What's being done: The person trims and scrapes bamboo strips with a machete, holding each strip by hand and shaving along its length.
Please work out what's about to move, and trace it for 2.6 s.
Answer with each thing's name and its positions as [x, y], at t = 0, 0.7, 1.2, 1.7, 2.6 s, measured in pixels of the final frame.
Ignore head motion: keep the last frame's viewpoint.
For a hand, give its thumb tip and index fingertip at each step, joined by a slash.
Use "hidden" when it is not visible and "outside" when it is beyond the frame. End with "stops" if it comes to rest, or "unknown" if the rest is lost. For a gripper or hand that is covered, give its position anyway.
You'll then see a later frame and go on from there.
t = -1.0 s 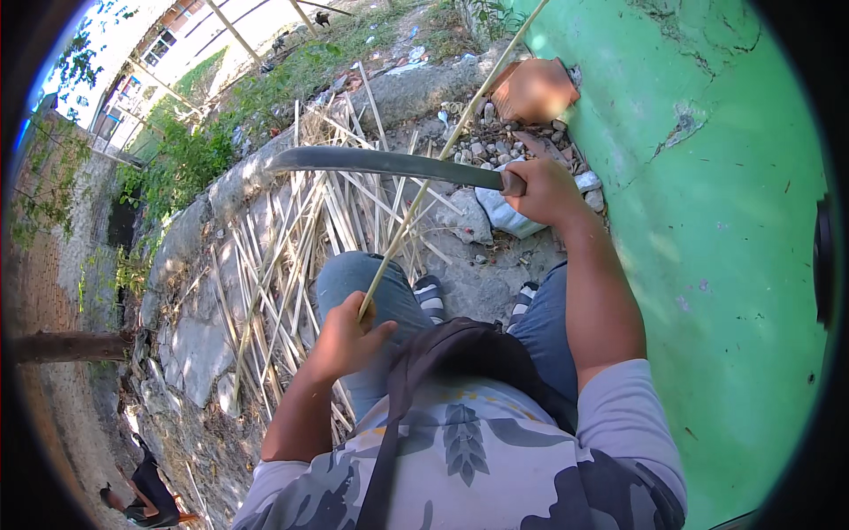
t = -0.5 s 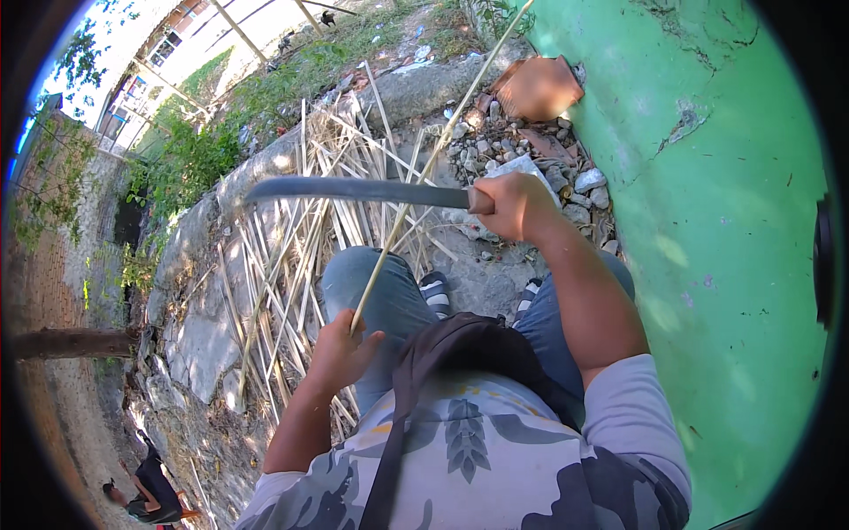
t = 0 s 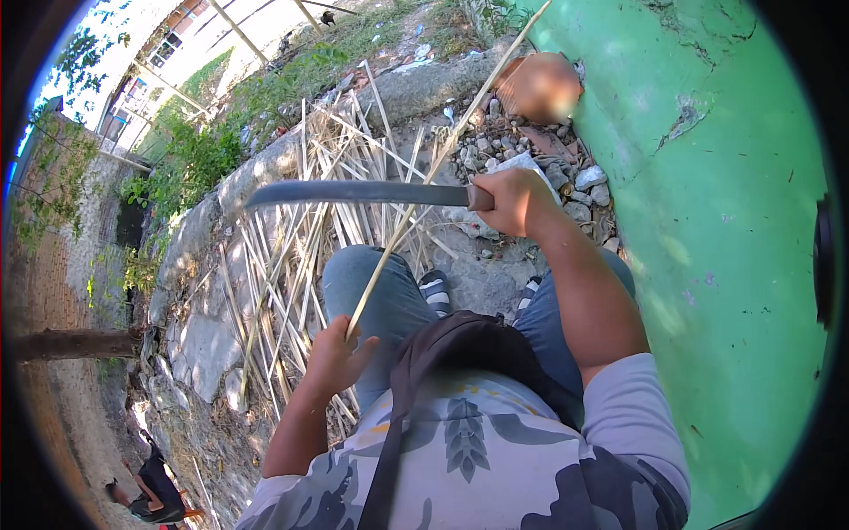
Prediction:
machete with wooden handle: [375, 192] [398, 167] [365, 144] [373, 102] [306, 158]
long bamboo strip: [435, 167] [435, 183] [458, 193] [448, 177] [447, 161]
left hand: [376, 341]/[353, 337] [369, 355]/[346, 354] [377, 357]/[356, 356] [371, 357]/[354, 351] [382, 317]/[363, 302]
right hand: [483, 208]/[487, 196] [498, 195]/[502, 183] [467, 206]/[478, 196] [459, 218]/[450, 193] [427, 253]/[417, 223]

